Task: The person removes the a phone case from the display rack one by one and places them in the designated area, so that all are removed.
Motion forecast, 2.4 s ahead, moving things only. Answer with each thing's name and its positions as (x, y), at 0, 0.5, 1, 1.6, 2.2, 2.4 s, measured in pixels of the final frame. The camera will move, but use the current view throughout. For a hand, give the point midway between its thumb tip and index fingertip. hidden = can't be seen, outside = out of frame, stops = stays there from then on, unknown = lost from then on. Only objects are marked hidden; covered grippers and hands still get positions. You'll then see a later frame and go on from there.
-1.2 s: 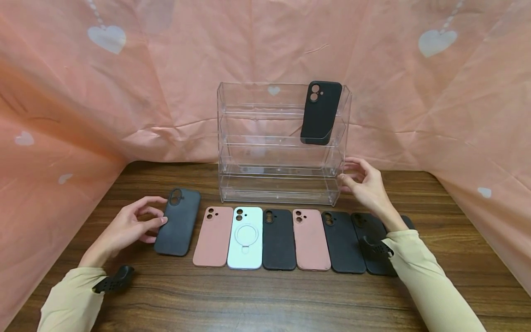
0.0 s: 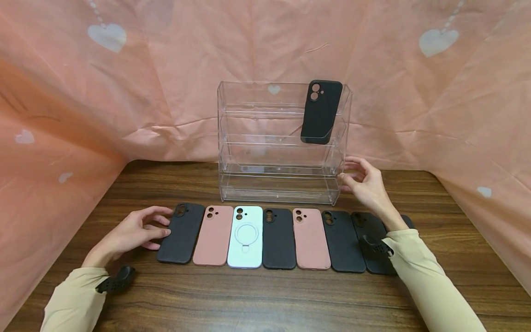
left hand: (177, 222) (180, 225) (182, 213) (195, 184) (217, 165) (230, 155)

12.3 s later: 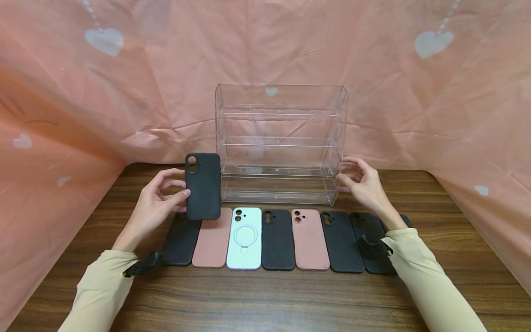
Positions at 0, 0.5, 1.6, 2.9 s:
black phone case: (203, 186) (185, 188) (149, 214) (150, 232)
left hand: (192, 182) (174, 184) (139, 205) (145, 222)

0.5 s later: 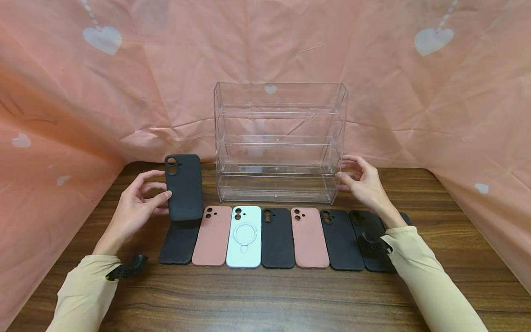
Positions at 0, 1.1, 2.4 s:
black phone case: (184, 187) (148, 213) (150, 231)
left hand: (174, 183) (139, 204) (145, 221)

